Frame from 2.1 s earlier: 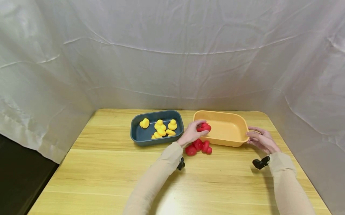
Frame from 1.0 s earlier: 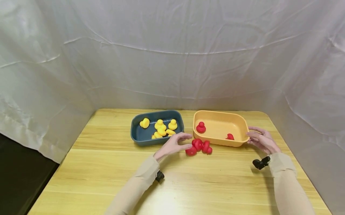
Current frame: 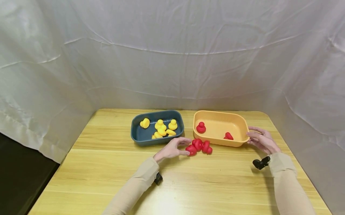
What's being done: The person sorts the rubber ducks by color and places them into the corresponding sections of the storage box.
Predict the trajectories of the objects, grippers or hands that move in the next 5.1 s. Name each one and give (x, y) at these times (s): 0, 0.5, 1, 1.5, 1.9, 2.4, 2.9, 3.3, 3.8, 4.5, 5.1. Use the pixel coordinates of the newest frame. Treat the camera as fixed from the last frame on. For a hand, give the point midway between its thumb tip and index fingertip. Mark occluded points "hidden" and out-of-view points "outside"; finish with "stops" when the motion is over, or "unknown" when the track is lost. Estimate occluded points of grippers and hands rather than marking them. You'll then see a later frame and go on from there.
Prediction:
red rubber duck: (191, 150) (191, 150) (191, 150) (192, 151) (191, 150) (190, 147) (191, 144) (192, 139) (197, 133) (204, 127) (210, 125)
left hand: (192, 147) (192, 148) (192, 148) (192, 149) (192, 148) (191, 146) (192, 144) (194, 138) (198, 133) (205, 126) (212, 125)

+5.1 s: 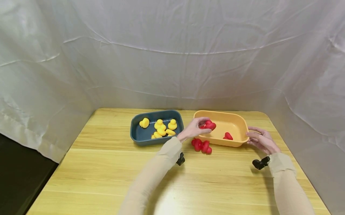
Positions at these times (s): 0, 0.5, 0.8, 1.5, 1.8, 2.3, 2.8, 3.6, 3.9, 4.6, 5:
left hand: (212, 125) (214, 124) (214, 124) (198, 138) (196, 143) (198, 145) (198, 145) (198, 147) stops

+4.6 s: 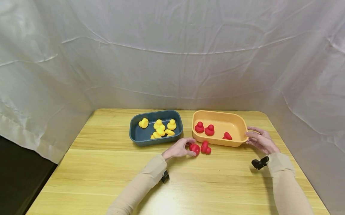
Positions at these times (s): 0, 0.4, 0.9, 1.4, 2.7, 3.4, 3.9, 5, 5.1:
red rubber duck: (195, 149) (195, 150) (194, 148) (196, 143) (208, 132) (213, 128) (219, 135) stops
left hand: (197, 148) (197, 148) (197, 148) (199, 143) (211, 131) (216, 127) (216, 126) (207, 147) (207, 148)

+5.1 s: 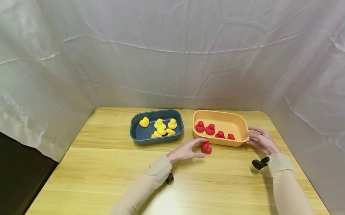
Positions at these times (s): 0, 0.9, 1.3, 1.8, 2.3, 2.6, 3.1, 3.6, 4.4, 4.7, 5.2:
red rubber duck: (206, 148) (202, 151) (201, 152) (200, 154) (200, 154) (200, 153) (200, 149) (200, 144) (200, 131) (201, 129) (203, 126)
left hand: (208, 148) (205, 151) (203, 153) (202, 152) (202, 152) (202, 152) (203, 150) (203, 145) (203, 133) (205, 130) (207, 126)

